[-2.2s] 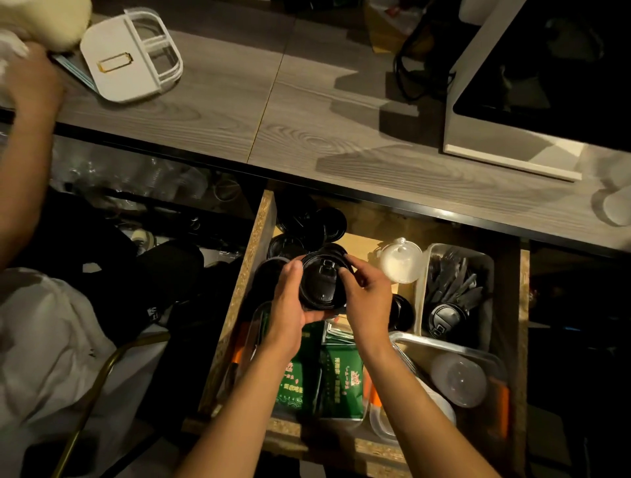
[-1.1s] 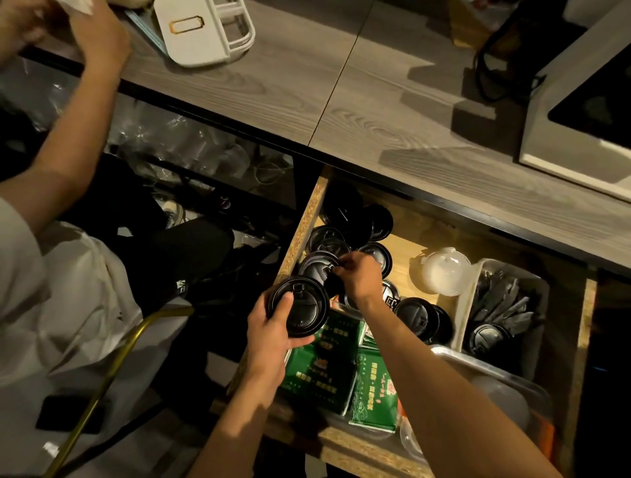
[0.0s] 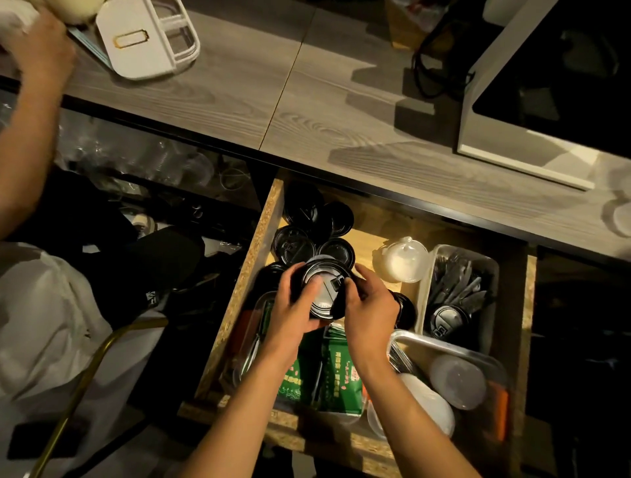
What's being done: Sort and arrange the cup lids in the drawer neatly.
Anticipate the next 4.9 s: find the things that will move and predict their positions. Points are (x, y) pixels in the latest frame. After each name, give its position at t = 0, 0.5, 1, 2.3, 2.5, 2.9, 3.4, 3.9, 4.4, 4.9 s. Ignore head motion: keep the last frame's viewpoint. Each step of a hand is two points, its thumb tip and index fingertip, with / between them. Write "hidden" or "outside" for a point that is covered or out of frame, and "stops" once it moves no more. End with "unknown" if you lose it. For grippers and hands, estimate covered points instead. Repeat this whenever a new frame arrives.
stack of black cup lids: (317, 290) (319, 301) (281, 284) (405, 408) (415, 422) (451, 382) (438, 368) (437, 373) (429, 364) (427, 365)
black cup lid: (326, 289) (319, 301) hidden hidden hidden hidden hidden hidden hidden hidden
clear plastic cup lid: (321, 259) (321, 259) (323, 273) (484, 438) (502, 446) (480, 397) (474, 390) (465, 383) stops
left hand: (316, 276)/(311, 261) (315, 284)/(313, 275) (271, 274)/(263, 264) (402, 394)/(392, 372) (411, 406)/(404, 384) (448, 367)/(439, 344) (435, 355)/(424, 332) (432, 355)/(434, 344) (425, 351)/(414, 328) (423, 351)/(414, 331)
right hand: (349, 279)/(351, 263) (335, 279)/(327, 264) (332, 271)/(343, 261) (507, 440)/(505, 432) (523, 462)/(522, 455) (521, 412)/(515, 403) (496, 402)/(504, 392) (457, 391)/(479, 380) (447, 396)/(490, 379) (446, 398)/(482, 363)

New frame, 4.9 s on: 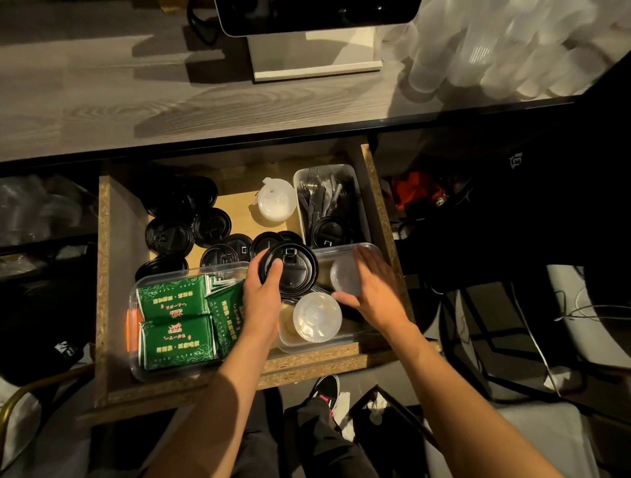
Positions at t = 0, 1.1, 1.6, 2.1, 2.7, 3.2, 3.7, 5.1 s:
stack of black cup lids: (289, 269) (283, 270) (229, 270) (152, 244) (152, 223) (156, 219) (176, 214) (147, 231)
black cup lid: (211, 227) (211, 227) (211, 227) (215, 224) (238, 221) (217, 214) (213, 220) hidden
left hand: (278, 258)/(267, 245) (272, 257)/(261, 246) (208, 260)/(201, 251) (131, 237)/(125, 226) (133, 213)/(129, 204) (133, 199)/(138, 187) (146, 184)/(151, 177) (128, 215)/(122, 213)
right hand: (330, 291)/(356, 249) (339, 284)/(359, 251) (260, 246)/(268, 221) (198, 220)/(203, 214) (224, 207)/(224, 205) (201, 193)/(200, 184) (203, 193)/(204, 180) (201, 201)/(206, 196)

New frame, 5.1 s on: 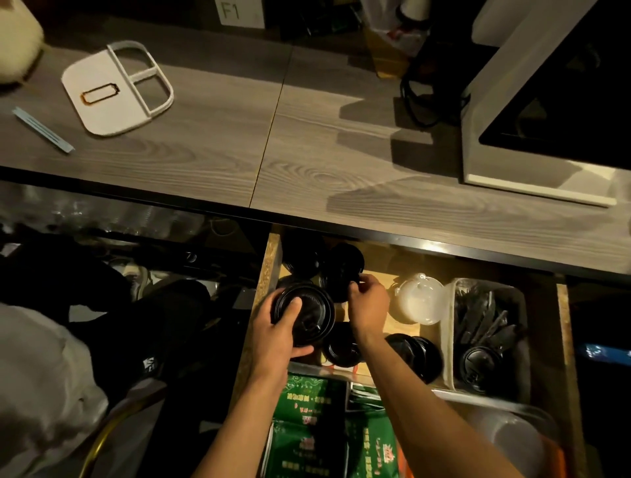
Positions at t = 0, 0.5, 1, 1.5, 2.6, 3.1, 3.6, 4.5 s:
stack of black cup lids: (304, 313) (331, 325) (392, 372) (412, 355) (382, 298) stops
black cup lid: (342, 271) (380, 329) (397, 371) (414, 357) hidden hidden hidden hidden
small stack of black cup lids: (342, 345) (342, 345) (342, 345) (342, 345) (342, 345) (349, 338) (370, 338) (413, 373)
left hand: (296, 296)/(283, 284) (325, 296)/(323, 285) (382, 337)/(390, 329) (396, 325)/(404, 315) (344, 287)/(342, 293) (335, 300)/(329, 317) (360, 312)/(356, 315) (431, 446)/(461, 429)
right hand: (353, 284)/(355, 276) (402, 307)/(392, 300) (424, 341)/(408, 320) (421, 334)/(416, 320) (395, 322)/(388, 323) (355, 343)/(370, 340) (381, 346)/(376, 339) (451, 387)/(420, 366)

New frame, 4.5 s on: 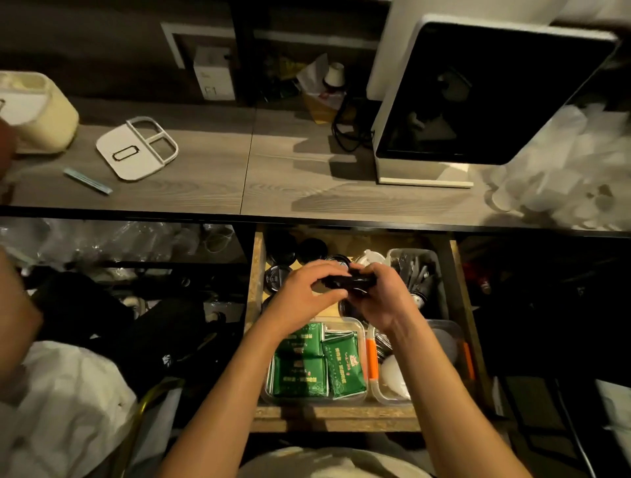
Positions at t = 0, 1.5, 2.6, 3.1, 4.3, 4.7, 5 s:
small stack of black cup lids: (348, 282) (397, 276) (327, 286) (371, 278) (330, 287) (330, 286) (350, 283)
black cup lid: hidden hidden (358, 304) (373, 275) (328, 288) (328, 288) (348, 285)
black cup lid: hidden hidden hidden hidden (371, 311) (366, 302) (383, 271)
left hand: (346, 288)/(353, 271) (381, 260)/(384, 250) (314, 272)/(323, 271) (354, 259)/(369, 268) (326, 282)/(317, 276) (326, 280)/(319, 274) (339, 276)/(341, 266)
right hand: (359, 272)/(345, 268) (402, 261)/(401, 254) (372, 296)/(366, 290) (389, 264)/(385, 254) (375, 294)/(377, 295) (375, 284)/(370, 285) (401, 263)/(399, 255)

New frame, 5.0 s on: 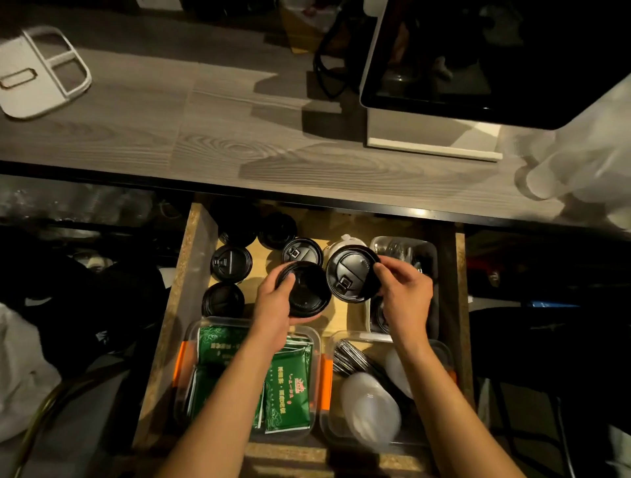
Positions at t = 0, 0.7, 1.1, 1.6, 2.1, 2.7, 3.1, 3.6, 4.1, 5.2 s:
small stack of black cup lids: (303, 289) (368, 317) (364, 300) (368, 296) (370, 306) (348, 298) (355, 294) (321, 305) (255, 315) (183, 312)
black cup lid: (354, 273) (373, 313) (395, 292) (368, 294) (370, 306) (348, 298) (355, 294) hidden hidden hidden
black cup lid: (381, 313) hidden hidden hidden hidden (403, 315) (428, 286) (326, 315) (232, 334) (133, 320)
left hand: (292, 274)/(295, 262) (359, 290)/(364, 286) (344, 285)/(353, 273) (359, 286)/(359, 266) (367, 294)/(369, 276) (346, 288)/(344, 272) (348, 273)/(347, 265) (312, 294)/(305, 275) (253, 303)/(236, 285) (175, 301)/(164, 291)
right hand: (378, 266)/(377, 255) (395, 294)/(394, 289) (409, 310)/(411, 293) (391, 299)/(394, 287) (403, 287)/(383, 289) (406, 309)/(409, 300) (433, 292)/(437, 278) (342, 304)/(352, 278) (286, 299)/(286, 284) (195, 290)/(192, 274)

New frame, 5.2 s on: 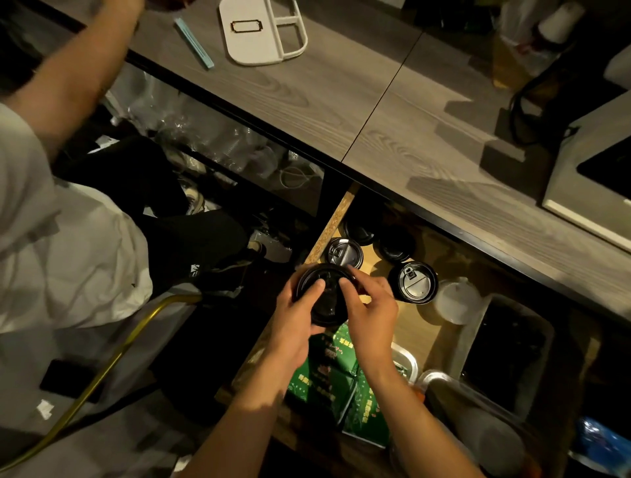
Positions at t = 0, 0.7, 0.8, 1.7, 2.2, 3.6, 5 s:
small stack of black cup lids: (327, 295) (277, 281) (279, 281) (361, 294) (442, 357) (322, 297) (346, 279)
black cup lid: (327, 295) (277, 281) (279, 281) hidden hidden hidden hidden
black cup lid: (325, 287) (325, 287) (325, 287) (416, 281) (429, 341) (322, 292) (344, 278)
black cup lid: (343, 254) (343, 254) (343, 254) (343, 254) (343, 254) (343, 254) (386, 259)
left hand: (323, 281)/(314, 267) (274, 274)/(263, 260) (277, 272)/(266, 260) (352, 271)/(344, 262) (440, 341)/(422, 310) (325, 284)/(310, 277) (338, 257)/(339, 250)
right hand: (347, 280)/(349, 264) (348, 282)/(355, 279) (338, 284)/(345, 284) (440, 286)/(443, 274) (480, 344)/(481, 313) (398, 282)/(380, 281) (375, 281)/(392, 262)

